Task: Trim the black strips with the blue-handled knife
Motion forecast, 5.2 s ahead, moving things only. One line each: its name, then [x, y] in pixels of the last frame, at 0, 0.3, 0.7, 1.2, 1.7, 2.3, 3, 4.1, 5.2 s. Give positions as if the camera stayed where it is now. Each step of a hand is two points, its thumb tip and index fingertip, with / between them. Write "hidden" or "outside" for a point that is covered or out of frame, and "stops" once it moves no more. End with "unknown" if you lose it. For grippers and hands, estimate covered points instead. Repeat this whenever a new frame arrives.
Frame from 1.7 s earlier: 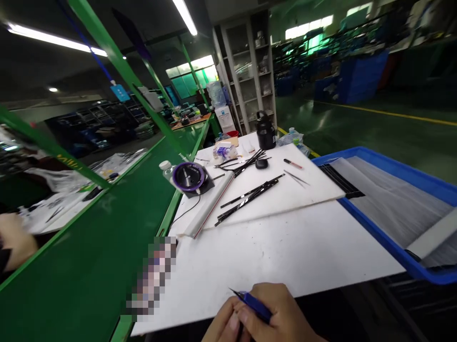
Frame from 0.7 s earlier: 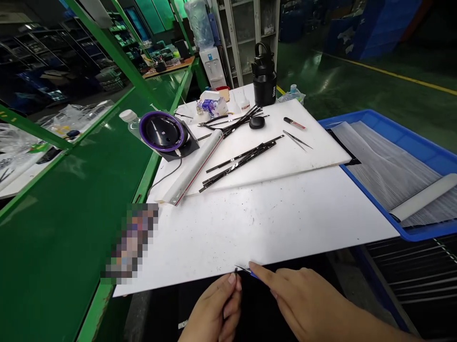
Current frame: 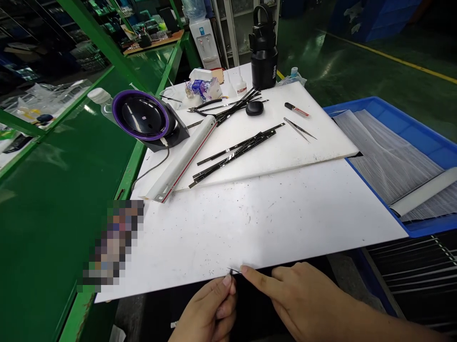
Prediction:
blue-handled knife: [251, 277] [264, 279] [262, 278] [260, 275] [263, 280] [266, 283] [260, 273] [255, 282] [254, 282]
thin black strip: [231, 281] [232, 282] [232, 282] [231, 282] [232, 281] [231, 282] [217, 308] [224, 286] [224, 287]
left hand: [234, 273]/[236, 295] [234, 273]/[235, 297] [234, 275]/[233, 298] [233, 274]/[233, 297] [233, 273]/[230, 296] [234, 274]/[228, 301] [223, 287]/[233, 296] [226, 278]/[223, 305] [223, 275]/[218, 309]
right hand: [273, 297]/[242, 269] [277, 301]/[242, 270] [275, 300]/[244, 270] [272, 301]/[242, 269] [280, 304]/[242, 271] [276, 306]/[244, 271] [278, 293]/[251, 259] [269, 306]/[234, 275] [266, 305]/[233, 273]

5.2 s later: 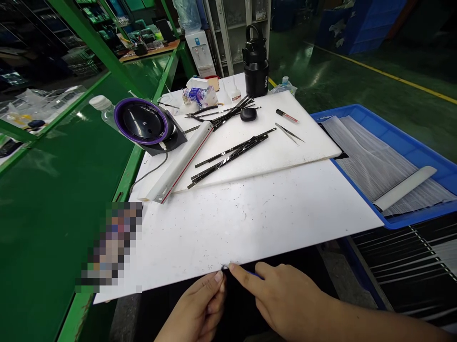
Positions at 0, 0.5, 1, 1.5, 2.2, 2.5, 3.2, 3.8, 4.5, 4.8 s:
thin black strip: [223, 277] [223, 276] [222, 277] [222, 276] [222, 276] [218, 281] [219, 293] [223, 279] stops
left hand: [222, 265]/[217, 299] [222, 267]/[216, 302] [221, 269]/[214, 304] [220, 269]/[213, 306] [220, 269]/[213, 300] [220, 277]/[219, 297] [226, 273]/[229, 293] [225, 267]/[223, 304] [225, 269]/[227, 294] [224, 270]/[223, 295]

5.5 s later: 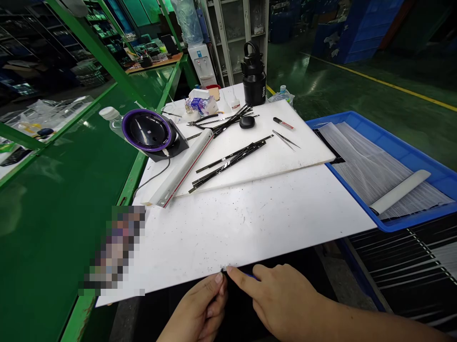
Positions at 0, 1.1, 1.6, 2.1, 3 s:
thin black strip: [223, 279] [222, 281] [212, 310] [218, 284] [218, 281]
left hand: [222, 270]/[219, 300] [223, 272]/[225, 295] [222, 280]/[228, 290] [220, 272]/[226, 292] [219, 273]/[217, 297]

